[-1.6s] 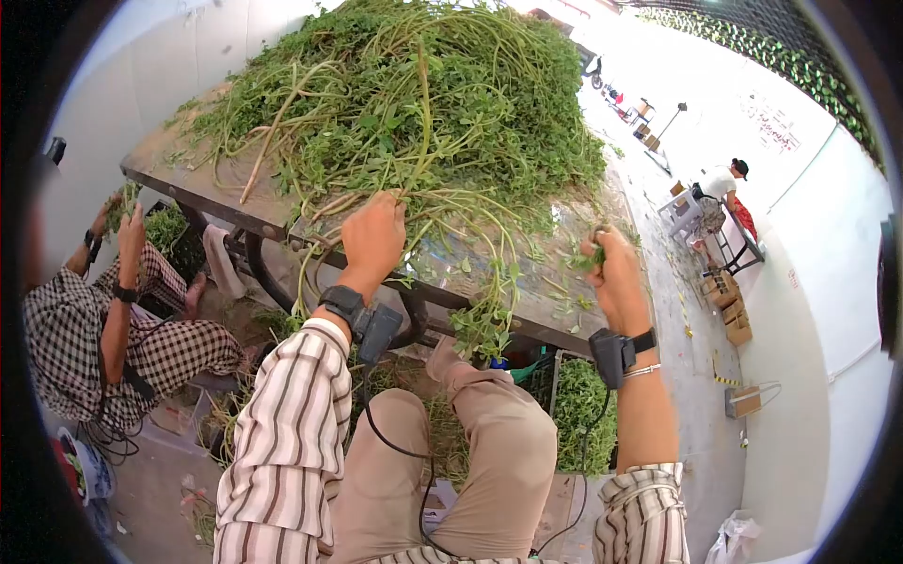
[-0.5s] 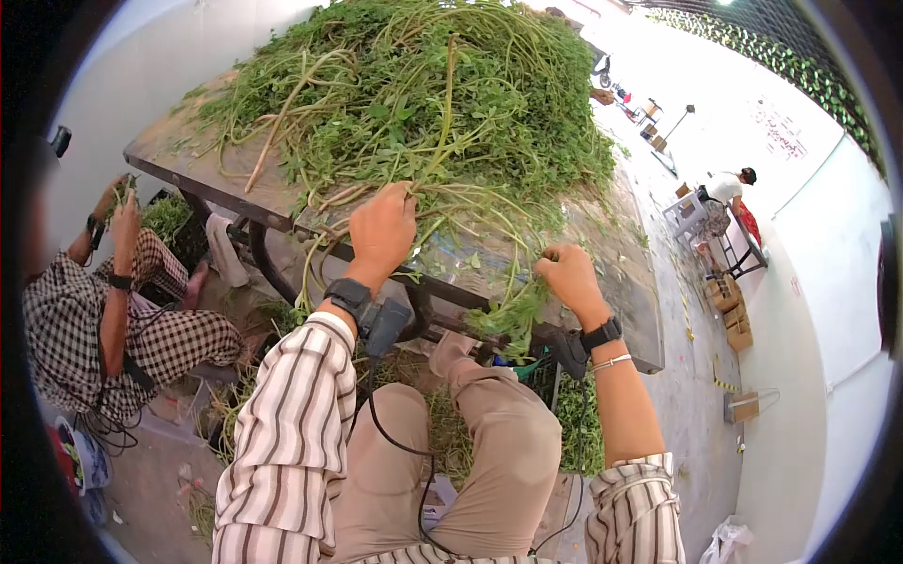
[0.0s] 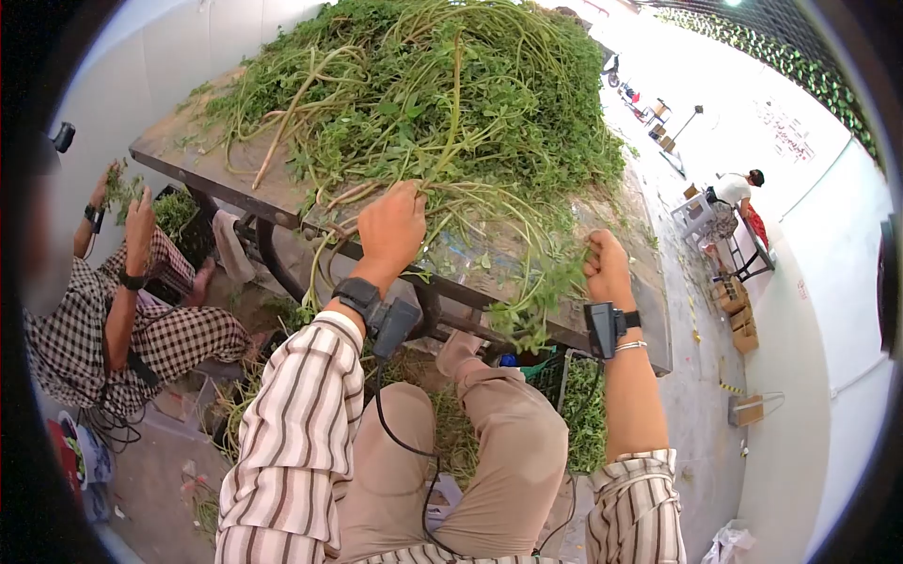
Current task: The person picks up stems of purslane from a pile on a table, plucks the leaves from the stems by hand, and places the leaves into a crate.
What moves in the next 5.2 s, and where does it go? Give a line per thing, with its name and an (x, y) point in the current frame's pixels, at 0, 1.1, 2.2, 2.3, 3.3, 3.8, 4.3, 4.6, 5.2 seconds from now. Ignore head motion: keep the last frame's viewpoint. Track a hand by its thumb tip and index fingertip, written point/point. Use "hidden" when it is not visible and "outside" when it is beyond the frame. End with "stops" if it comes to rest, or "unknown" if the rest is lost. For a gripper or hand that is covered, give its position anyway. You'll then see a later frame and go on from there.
bunch of purslane leaves: (578, 262) (544, 293) (568, 315) (553, 316) (594, 293) (542, 311) (536, 308) (541, 307) (566, 297)
right hand: (592, 233)/(592, 238) (536, 283)/(543, 283) (567, 282)/(564, 285) (551, 291)/(552, 292) (608, 279)/(608, 268) (529, 270)/(538, 282) (534, 274)/(532, 280) (531, 276)/(537, 281) (576, 259)/(571, 256)

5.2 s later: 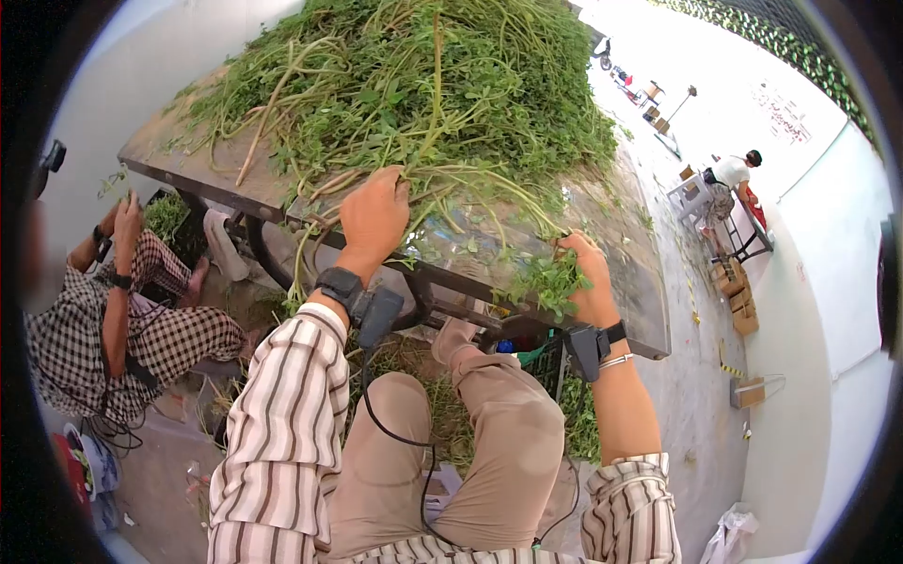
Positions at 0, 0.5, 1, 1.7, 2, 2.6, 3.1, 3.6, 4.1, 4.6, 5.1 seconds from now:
large branched purslane stem: (419, 168) (415, 168) (390, 171) (406, 166) (346, 165) (173, 341) (226, 403) hidden hidden hidden hidden
bunch of purslane leaves: (555, 279) (632, 351) (637, 425) (585, 433) hidden hidden hidden hidden hidden hidden hidden
left hand: (405, 184)/(399, 169) (402, 188)/(387, 170) (378, 183)/(367, 170) (399, 187)/(385, 172) (337, 195)/(326, 178) (184, 361)/(178, 350) (242, 440)/(223, 421) (256, 448)/(242, 431) (295, 465)/(269, 430) (290, 428)/(272, 405) (290, 435)/(269, 409)
right hand: (563, 241)/(559, 238) (634, 344)/(647, 327) (656, 412)/(656, 410) (591, 446)/(591, 436) (607, 457)/(605, 449) (620, 420)/(617, 406) (619, 429)/(615, 417) (610, 429)/(605, 405) (398, 381)/(382, 358) (341, 382)/(326, 360) (387, 319)/(370, 301)

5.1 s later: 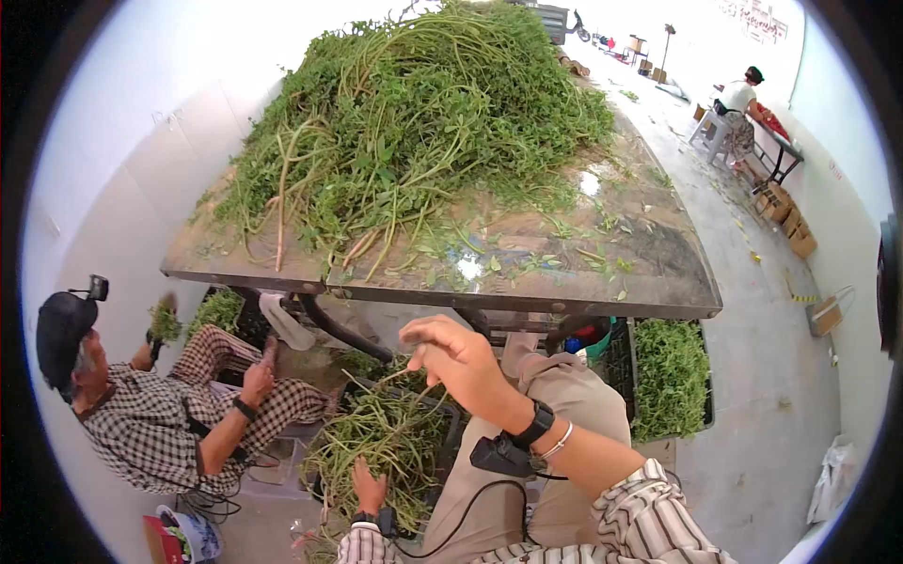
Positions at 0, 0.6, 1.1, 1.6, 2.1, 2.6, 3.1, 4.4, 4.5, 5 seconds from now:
thin purslane stem: hidden hidden (361, 254) (389, 235) (393, 229) (428, 307) (413, 340) hidden hidden hidden
left hand: (383, 476)/(359, 457) (361, 457)/(348, 437) (345, 316)/(334, 286) (386, 257)/(378, 239) (380, 282)/(380, 271) (399, 372)/(400, 362) (388, 402)/(388, 390) (368, 330)/(358, 306) (381, 290)/(372, 271) (390, 233)/(379, 247)
right hand: (423, 354)/(406, 342) (464, 308)/(446, 303) (470, 300)/(450, 297) (476, 298)/(457, 296) (467, 301)/(449, 297) (462, 308)/(464, 265) (449, 331)/(444, 316) (492, 275)/(479, 275) stops

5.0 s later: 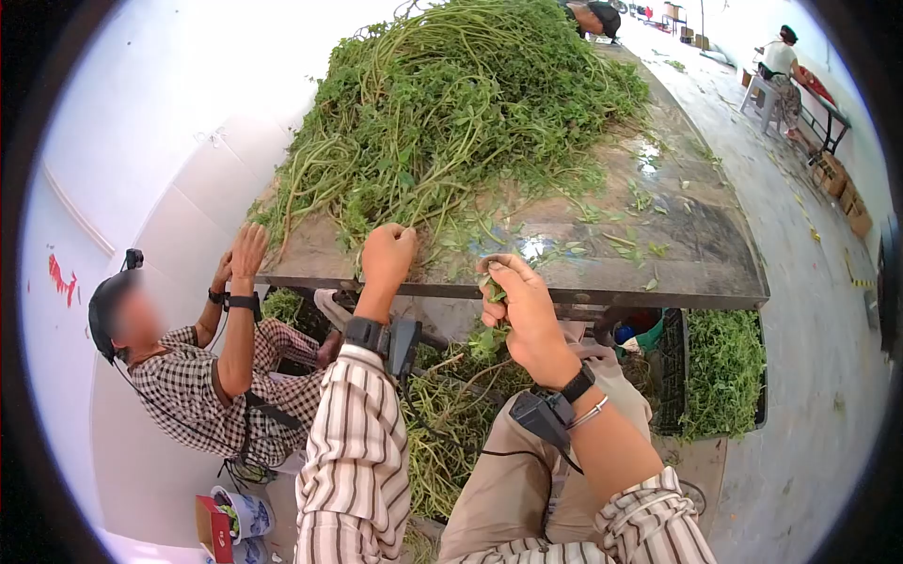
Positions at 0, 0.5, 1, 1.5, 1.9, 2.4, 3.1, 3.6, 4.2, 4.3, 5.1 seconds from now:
bunch of purslane leaves: (490, 321) (484, 332) (450, 313) (454, 315) (457, 317) (473, 319) (474, 322) (473, 325) (470, 327) (471, 328) (531, 298)
thin purslane stem: (420, 219) (375, 221) (421, 313) (402, 340) (381, 380) hidden hidden hidden hidden hidden hidden
long curved purslane stem: hidden hidden hidden hidden hidden hidden (388, 203) (357, 206) (310, 259) (307, 273) hidden
left hand: (411, 228)/(404, 242) (358, 260)/(358, 271) (407, 346)/(403, 348) (391, 370)/(385, 371) (376, 400)/(371, 402) (365, 345)/(351, 326) (366, 224)/(374, 239) (332, 252)/(337, 254) (294, 336)/(300, 327) (295, 356)/(300, 349) (402, 415)/(394, 401)
right hand: (496, 266)/(484, 267) (485, 275)/(473, 280) (445, 316)/(435, 277) (425, 338)/(417, 323) (471, 274)/(456, 278) (493, 270)/(480, 268) (486, 269)/(470, 273) (484, 269)/(467, 274) (481, 272)/(466, 274) (482, 271)/(466, 275) (547, 248)/(529, 250)

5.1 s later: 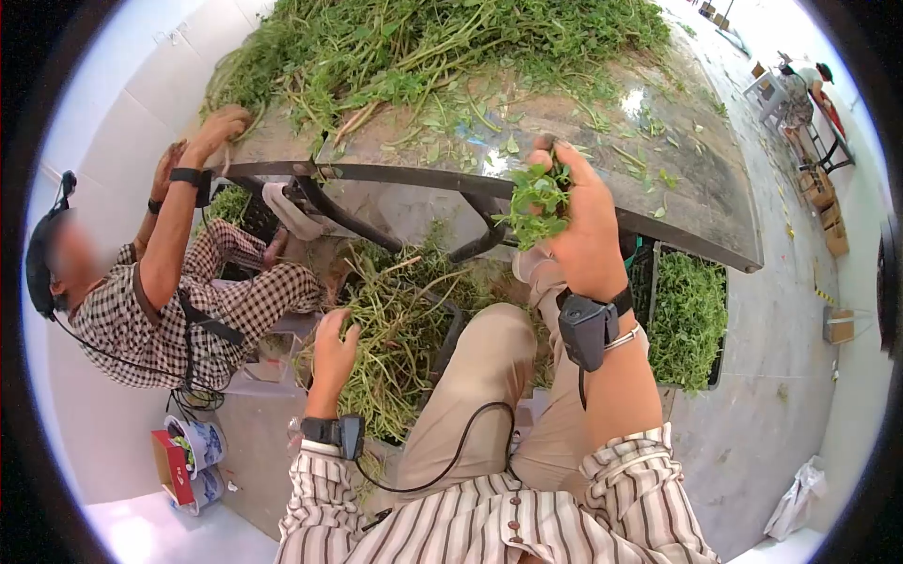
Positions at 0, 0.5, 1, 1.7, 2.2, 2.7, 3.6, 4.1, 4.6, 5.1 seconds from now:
bunch of purslane leaves: (538, 202) (547, 205) (525, 214) (521, 215) (509, 231) (452, 265) (476, 215) (499, 199) (516, 205) (504, 204)
long leafy-tipped purslane stem: hidden hidden (428, 95) (418, 56) (366, 142) (376, 210) hidden hidden hidden hidden
left hand: (356, 329)/(347, 312) (365, 251)/(363, 235) (401, 134)/(400, 109) (384, 107)/(381, 112) (343, 228)/(348, 229) (343, 298)/(345, 296) (328, 332)/(316, 303) (398, 152)/(405, 122) (401, 95)/(398, 69) (372, 104)/(383, 83)
right hand: (567, 147)/(544, 146) (574, 146)/(549, 145) (553, 154)/(531, 155) (543, 152)/(527, 150) (510, 153)/(494, 152) (434, 190)/(425, 155) (494, 147)/(477, 142) (532, 149)/(508, 139) (556, 160)/(528, 143) (533, 150)/(521, 149)

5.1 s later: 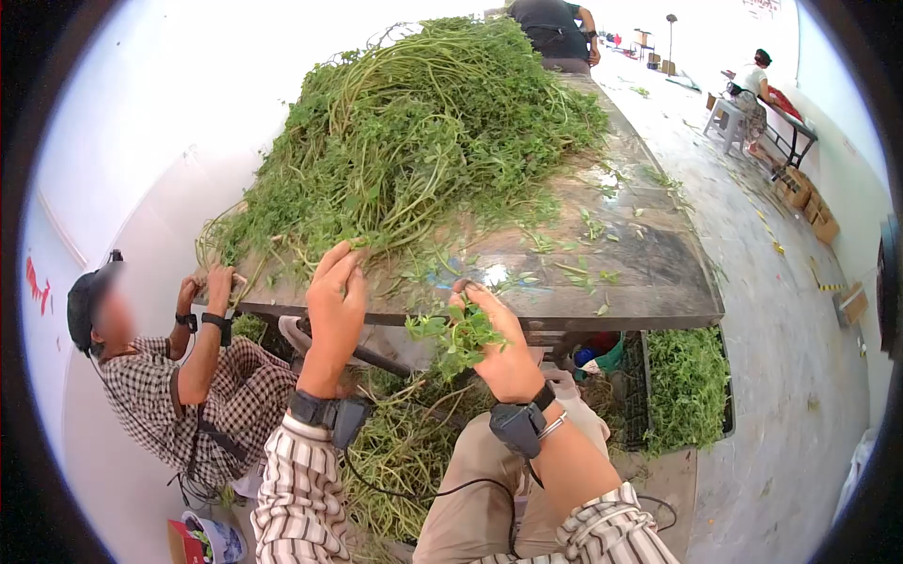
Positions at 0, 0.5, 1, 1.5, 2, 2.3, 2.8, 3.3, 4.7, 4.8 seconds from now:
bunch of purslane leaves: (457, 336) (458, 330) (464, 330) (463, 335) (459, 339) (452, 341) (452, 344) (451, 343) (459, 370) (456, 383)
short leafy purslane sprig: hidden hidden hidden hidden (361, 268) (354, 271) (348, 270) (381, 238) (384, 289) (394, 295)
left hand: (354, 270)/(360, 252) (363, 295)/(369, 283) (353, 299)/(342, 269) (348, 287)/(340, 262) (331, 285)/(334, 268) (329, 284)/(331, 273) (319, 276)/(320, 266) (329, 243)/(331, 232) (372, 355)/(374, 345) (373, 359)/(376, 351)
right hand: (472, 291)/(464, 291) (484, 289)/(468, 283) (482, 297)/(468, 286) (485, 292)/(469, 287) (483, 291)/(468, 285) (472, 287)/(459, 290) (470, 294)/(454, 293) (458, 322)/(450, 288) (451, 294)/(445, 300) (435, 306)/(427, 306)

